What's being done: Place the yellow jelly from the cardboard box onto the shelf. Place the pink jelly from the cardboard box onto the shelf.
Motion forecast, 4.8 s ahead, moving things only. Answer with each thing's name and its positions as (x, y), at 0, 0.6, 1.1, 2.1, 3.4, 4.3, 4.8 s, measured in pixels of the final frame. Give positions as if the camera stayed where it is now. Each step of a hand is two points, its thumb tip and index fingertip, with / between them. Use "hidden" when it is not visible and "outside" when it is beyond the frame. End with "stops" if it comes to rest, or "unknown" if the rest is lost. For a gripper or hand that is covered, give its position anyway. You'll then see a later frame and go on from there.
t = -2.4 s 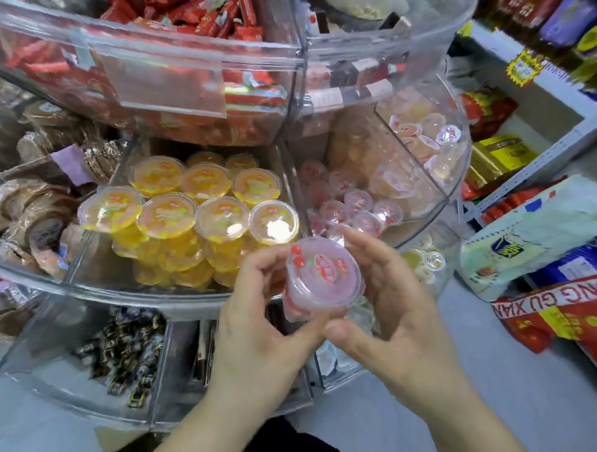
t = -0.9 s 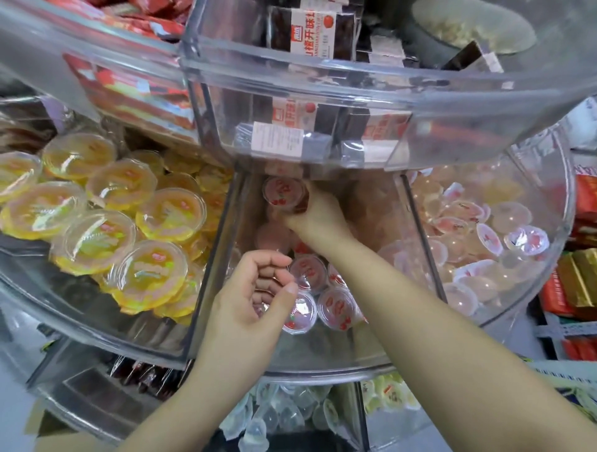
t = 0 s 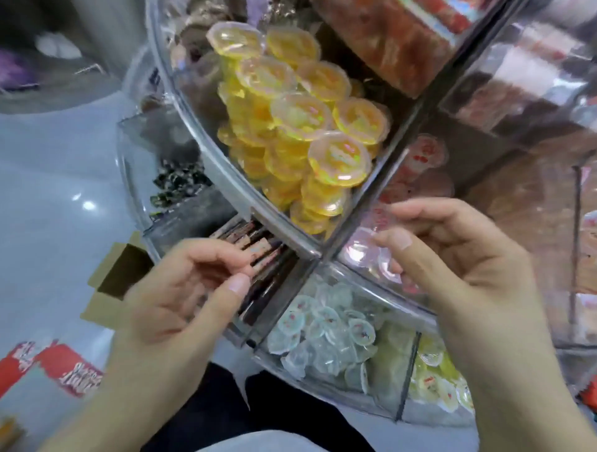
open cardboard box: (121, 280) (121, 280) (148, 280) (175, 375) (211, 379) stops
pink jelly cup: hidden hidden hidden hidden (206, 373) (563, 440) (502, 224)
pink jelly cup: hidden hidden hidden hidden (177, 400) outside (476, 241)
left hand: (252, 284)/(259, 265) (34, 342)/(27, 331) (113, 277)/(109, 267) (142, 428)/(136, 427) (190, 403)/(180, 383) (461, 433)/(458, 343) (474, 264)/(471, 205)
right hand: (381, 237)/(385, 215) (147, 331)/(149, 326) (183, 303)/(191, 306) (216, 348)/(220, 348) (205, 386)/(207, 370) (492, 431)/(551, 364) (463, 228)/(499, 203)

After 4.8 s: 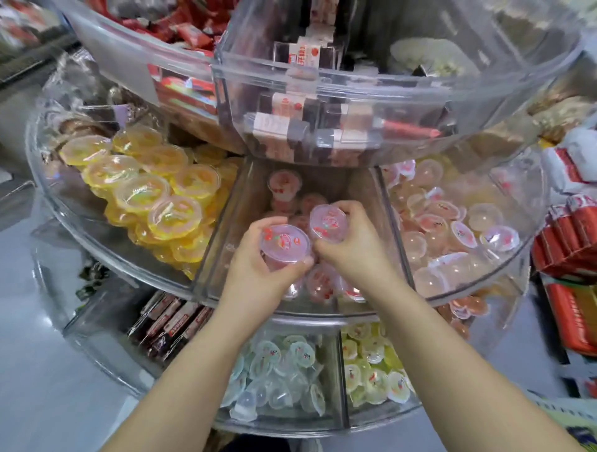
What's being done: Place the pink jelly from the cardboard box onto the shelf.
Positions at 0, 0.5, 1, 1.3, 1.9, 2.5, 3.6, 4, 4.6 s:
pink jelly cup: (328, 224) (324, 192) (319, 187) stops
pink jelly cup: (285, 246) (275, 225) (282, 220) (281, 214) (275, 205) stops
left hand: (312, 262)/(292, 218) (295, 240)/(279, 206) (304, 232)/(283, 208) (285, 245)/(281, 209) (277, 255)/(280, 220) (157, 372)/(158, 357) outside outside outside
right hand: (308, 235)/(327, 208) (309, 201)/(321, 188) (306, 237)/(314, 213) (272, 231)/(278, 212) (271, 225)/(278, 211) (196, 339)/(182, 332) outside/(191, 440) (202, 445)/(195, 442) outside

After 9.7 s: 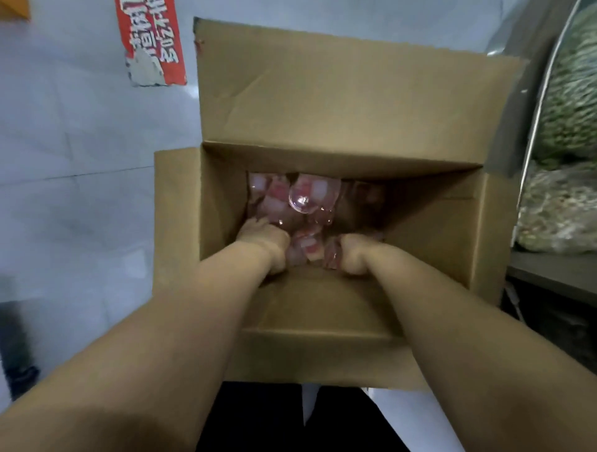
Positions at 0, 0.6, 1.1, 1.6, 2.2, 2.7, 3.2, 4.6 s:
pink jelly cup: (333, 253) (352, 237) hidden hidden hidden hidden hidden hidden
left hand: (291, 257)/(284, 240) (304, 268)/(300, 242) unknown
right hand: (332, 262)/(333, 250) (343, 252)/(348, 234) unknown

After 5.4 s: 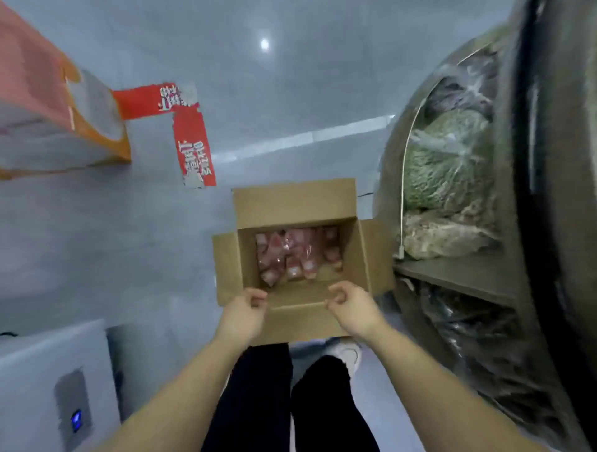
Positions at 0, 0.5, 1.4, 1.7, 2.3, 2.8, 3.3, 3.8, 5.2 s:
left hand: (263, 303)/(267, 294) (271, 274)/(268, 271) unknown
right hand: (328, 302)/(326, 294) (299, 265)/(308, 263) unknown

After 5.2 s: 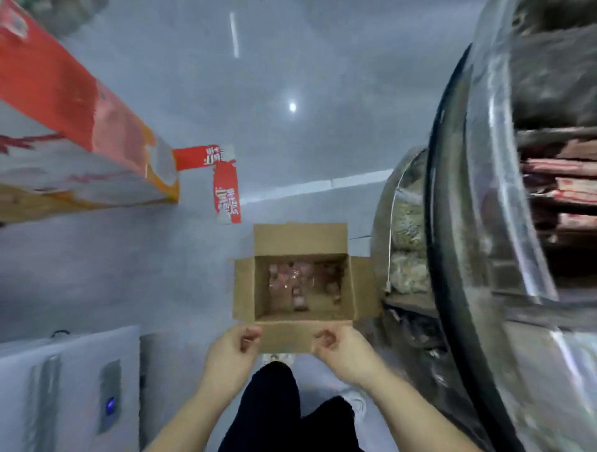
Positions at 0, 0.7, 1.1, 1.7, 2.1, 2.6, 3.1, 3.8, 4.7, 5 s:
left hand: (255, 341)/(264, 334) (309, 299)/(300, 299) (298, 298)/(283, 282) unknown
right hand: (314, 342)/(310, 336) (318, 297)/(322, 292) (309, 296)/(319, 277) unknown

